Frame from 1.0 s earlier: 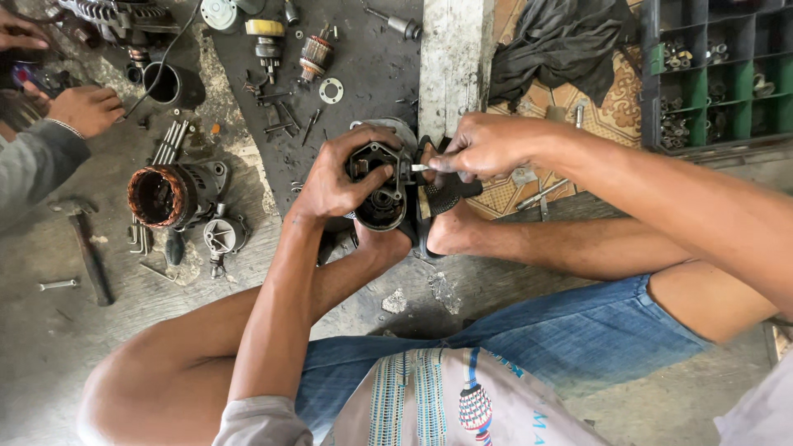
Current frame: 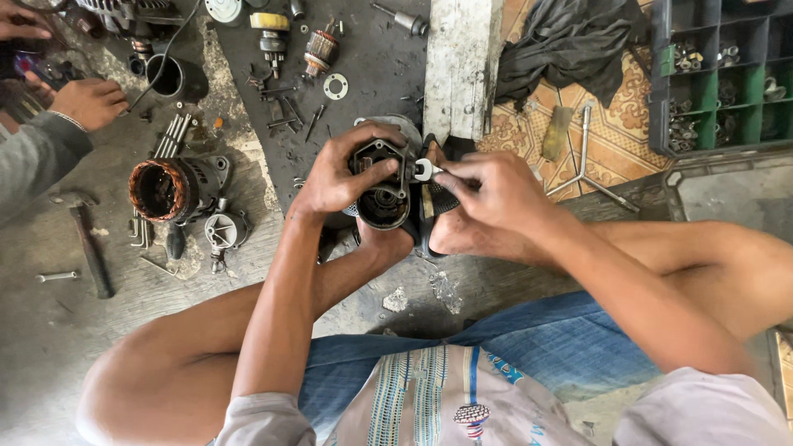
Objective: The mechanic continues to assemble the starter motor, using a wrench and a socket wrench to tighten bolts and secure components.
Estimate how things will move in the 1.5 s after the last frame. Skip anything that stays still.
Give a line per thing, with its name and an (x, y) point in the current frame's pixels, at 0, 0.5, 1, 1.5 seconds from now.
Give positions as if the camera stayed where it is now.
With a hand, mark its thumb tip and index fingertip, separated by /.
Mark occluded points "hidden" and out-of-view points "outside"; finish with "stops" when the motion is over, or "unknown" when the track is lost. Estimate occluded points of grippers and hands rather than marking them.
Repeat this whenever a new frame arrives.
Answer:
left hand: (398, 165)/(403, 146) (394, 159)/(400, 145) (393, 162)/(400, 147) (388, 172)/(375, 133)
right hand: (441, 181)/(441, 178) (447, 175)/(447, 165) (449, 170)/(444, 188) (448, 159)/(451, 187)

